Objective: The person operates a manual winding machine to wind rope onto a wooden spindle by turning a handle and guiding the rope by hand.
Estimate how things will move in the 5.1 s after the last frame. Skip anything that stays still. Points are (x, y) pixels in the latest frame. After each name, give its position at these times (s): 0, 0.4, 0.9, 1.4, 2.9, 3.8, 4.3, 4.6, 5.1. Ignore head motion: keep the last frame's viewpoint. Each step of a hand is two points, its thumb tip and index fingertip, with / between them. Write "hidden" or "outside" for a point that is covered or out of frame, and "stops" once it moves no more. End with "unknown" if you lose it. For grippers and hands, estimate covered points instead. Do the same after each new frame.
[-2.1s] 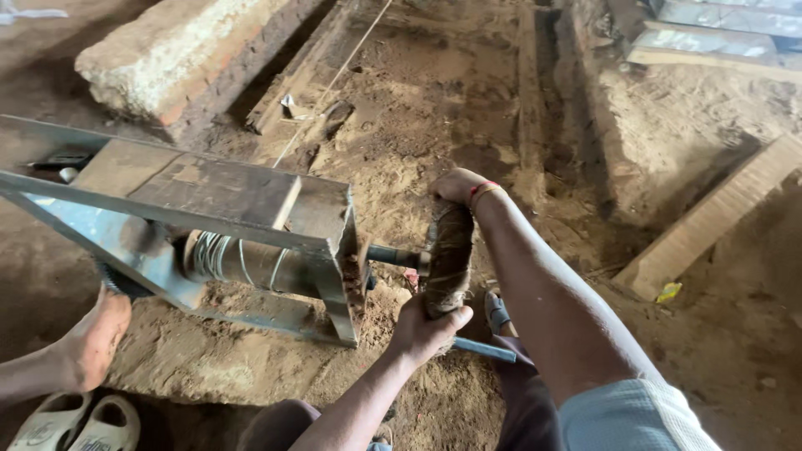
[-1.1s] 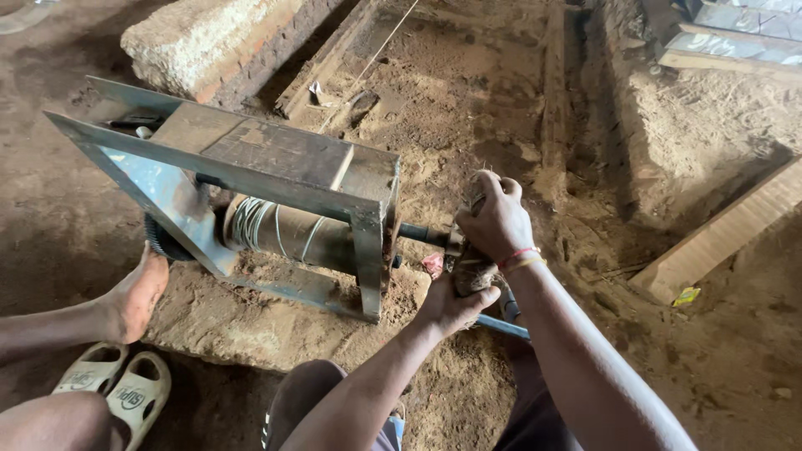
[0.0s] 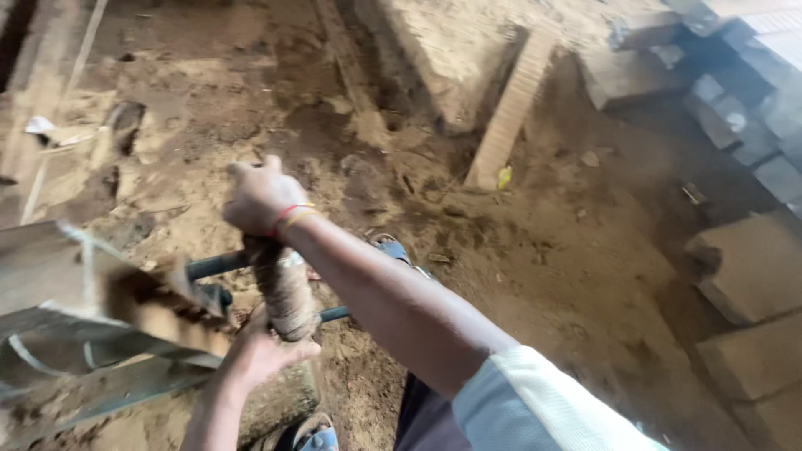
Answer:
rope-wrapped crank wheel with blue handle: (278, 266) (281, 267) (279, 264) (281, 261) (281, 258) (281, 252) (275, 256) (251, 263) (272, 266)
left hand: (317, 349)/(297, 300) (324, 335)/(310, 311) (322, 333)/(313, 320) (314, 335)/(294, 326) (268, 313)/(269, 287) (267, 322)/(266, 284) (265, 316)/(264, 284) (257, 302)/(269, 280) (258, 294)/(269, 280)
right hand: (232, 196)/(225, 164) (233, 207)/(234, 173) (229, 198)/(234, 174) (234, 195)/(238, 176) (237, 195)/(242, 189) (246, 187)/(248, 185) (226, 157)/(250, 156) (190, 247)/(194, 182) (230, 214)/(222, 189)

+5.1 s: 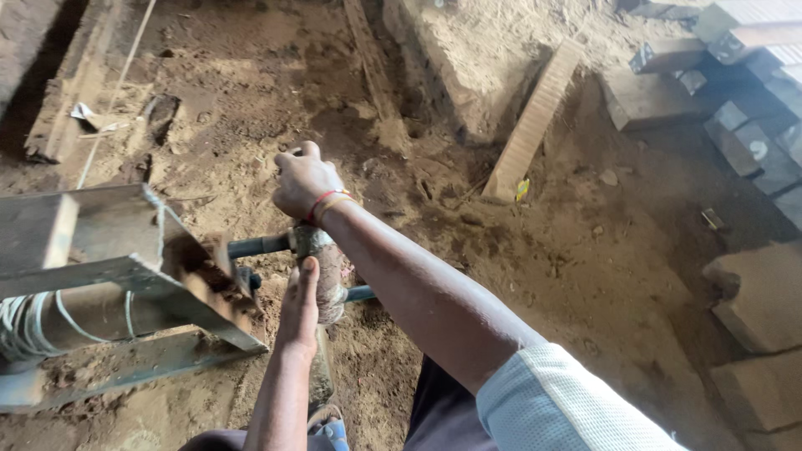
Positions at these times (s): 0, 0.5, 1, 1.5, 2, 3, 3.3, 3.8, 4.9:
rope-wrapped crank wheel with blue handle: (316, 244) (312, 237) (323, 242) (319, 242) (329, 237) (329, 232) (329, 233) (329, 233) (325, 244)
left hand: (305, 267)/(308, 260) (346, 309)/(331, 293) (357, 314)/(341, 292) (356, 317)/(340, 291) (357, 333)/(317, 276) (362, 321)/(330, 287) (362, 321)/(333, 288) (353, 320)/(335, 274) (365, 303)/(342, 274)
right hand: (283, 192)/(276, 168) (283, 180)/(271, 155) (293, 186)/(285, 164) (281, 186)/(278, 163) (298, 178)/(296, 169) (292, 173)/(288, 165) (294, 174)/(290, 173) (297, 173)/(296, 165) (298, 209)/(290, 176)

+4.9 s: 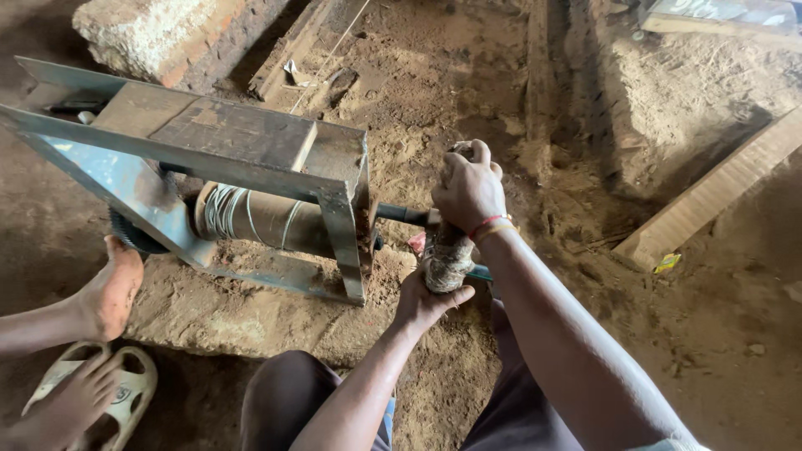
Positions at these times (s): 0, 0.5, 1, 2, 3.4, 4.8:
left hand: (471, 293)/(455, 260) (463, 275)/(449, 256) (408, 240)/(416, 233) (433, 259)/(434, 239) (425, 286)/(423, 243) (429, 279)/(432, 236)
right hand: (444, 188)/(446, 158) (432, 170)/(434, 152) (444, 161)/(442, 149) (448, 167)/(443, 154) (445, 158)/(438, 154) (442, 185)/(471, 136)

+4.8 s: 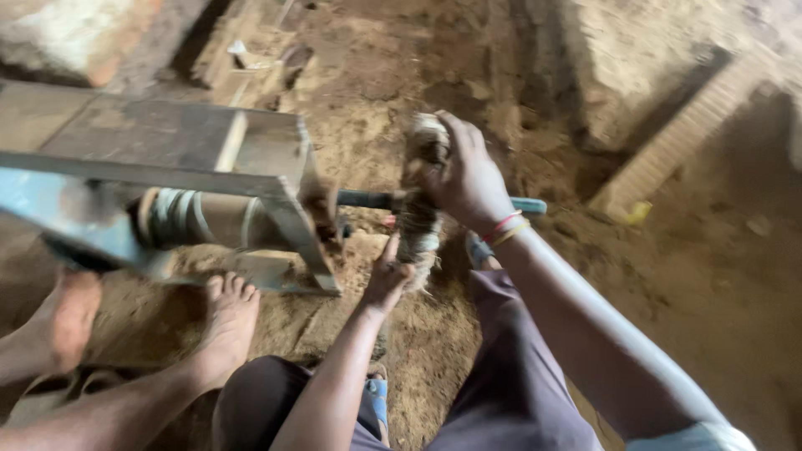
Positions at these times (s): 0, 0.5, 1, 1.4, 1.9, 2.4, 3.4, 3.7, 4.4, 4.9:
left hand: (409, 271)/(409, 224) (404, 249)/(402, 223) (411, 250)/(413, 227) (416, 260)/(429, 242) (406, 254)/(408, 247) (409, 240)/(414, 246) (425, 282)/(420, 266) (434, 274)/(421, 270) (423, 304)/(423, 258) (435, 296)/(423, 262)
right hand: (412, 172)/(437, 116) (409, 150)/(435, 122) (417, 118)/(438, 120) (420, 104)/(436, 121) (424, 120)/(444, 133) (449, 124)/(474, 143) stops

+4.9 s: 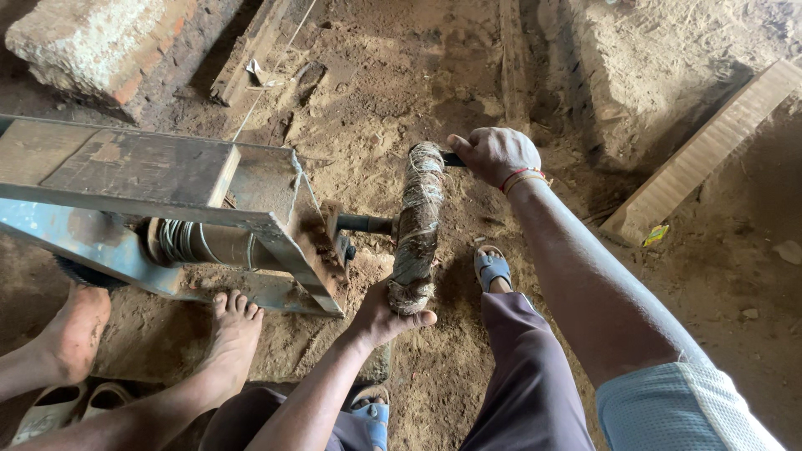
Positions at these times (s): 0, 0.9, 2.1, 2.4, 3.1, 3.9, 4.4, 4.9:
rope-wrapped crank wheel with blue handle: (419, 227) (422, 227) (425, 223) (430, 219) (433, 217) stops
left hand: (429, 321)/(422, 282) (439, 312)/(425, 286) (430, 313)/(430, 273) (434, 303)/(428, 267) (444, 290)/(430, 257) (440, 291)/(433, 258) (440, 289)/(434, 266) (444, 282)/(438, 261)
right hand: (451, 139)/(471, 158) (450, 139)/(471, 157) (454, 143)/(475, 154) (456, 137)/(477, 150) (457, 141)/(473, 153) (465, 160)/(479, 163) (464, 173)/(475, 164) (468, 174)/(473, 168)

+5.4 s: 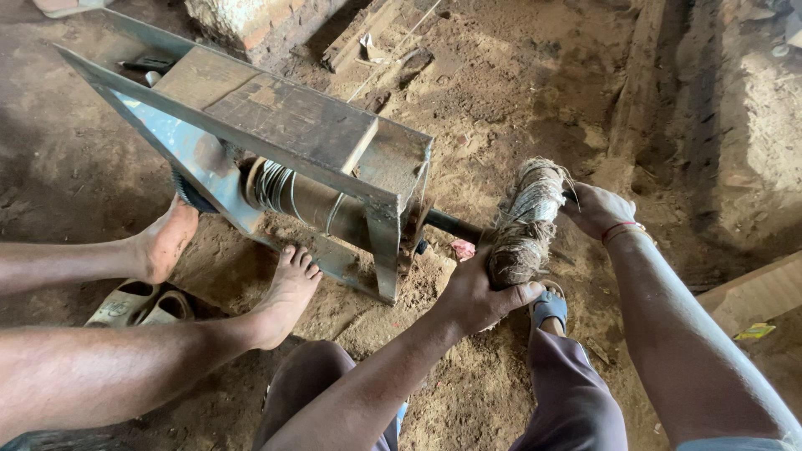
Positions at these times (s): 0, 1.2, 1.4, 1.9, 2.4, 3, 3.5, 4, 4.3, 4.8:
rope-wrapped crank wheel with blue handle: (526, 224) (531, 224) (533, 223) (531, 221) (531, 232) (525, 236) (525, 234) (523, 235) (519, 235) (507, 240)
left hand: (540, 289)/(530, 263) (548, 286)/(518, 228) (549, 284)/(513, 223) (585, 271)/(557, 186) (558, 217)/(555, 170) (559, 206)/(545, 162) (561, 195)/(551, 169) (558, 193)/(546, 183) (556, 190)/(547, 185) (560, 196)/(561, 152)
right hand: (558, 206)/(565, 192) (559, 207)/(565, 202) (559, 209)/(563, 206) (553, 211)/(557, 201) (552, 222)/(554, 208) (529, 233)/(551, 216) (530, 240)/(545, 222) (527, 244)/(543, 225) (524, 246)/(538, 231) (521, 241)/(536, 228)

